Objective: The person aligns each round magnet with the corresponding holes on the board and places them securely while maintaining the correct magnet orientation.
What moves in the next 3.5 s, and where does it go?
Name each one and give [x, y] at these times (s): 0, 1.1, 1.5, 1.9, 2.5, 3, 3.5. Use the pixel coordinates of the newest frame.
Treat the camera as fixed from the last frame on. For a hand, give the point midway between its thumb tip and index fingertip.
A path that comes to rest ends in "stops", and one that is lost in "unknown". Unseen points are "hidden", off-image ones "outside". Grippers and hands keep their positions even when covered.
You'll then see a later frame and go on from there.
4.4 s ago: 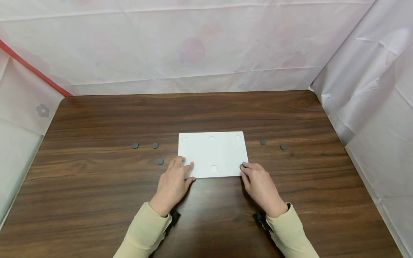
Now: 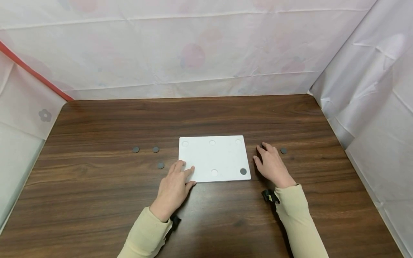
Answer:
round dark gray magnet: [263, 147] [262, 150] [261, 150] [260, 150] [259, 149] [258, 149] [254, 146]

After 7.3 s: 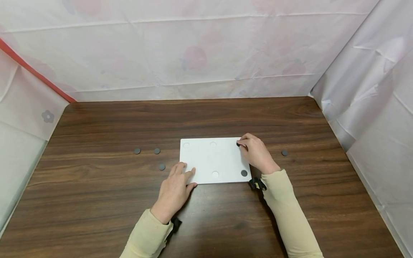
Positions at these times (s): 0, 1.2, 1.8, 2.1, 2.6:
right hand: [233, 145] [233, 147] [234, 146] [236, 145] [244, 146]

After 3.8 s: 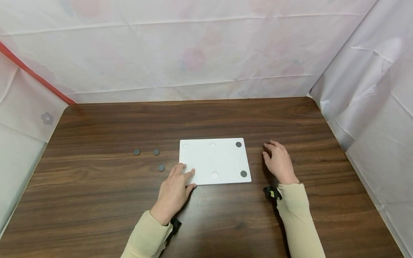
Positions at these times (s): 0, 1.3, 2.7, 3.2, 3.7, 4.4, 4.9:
round dark gray magnet: hidden hidden [277, 155] [276, 154] [275, 154] [271, 153] [265, 151]
right hand: [261, 149] [273, 152] [273, 154] [271, 154] [269, 154] [266, 152] [259, 151]

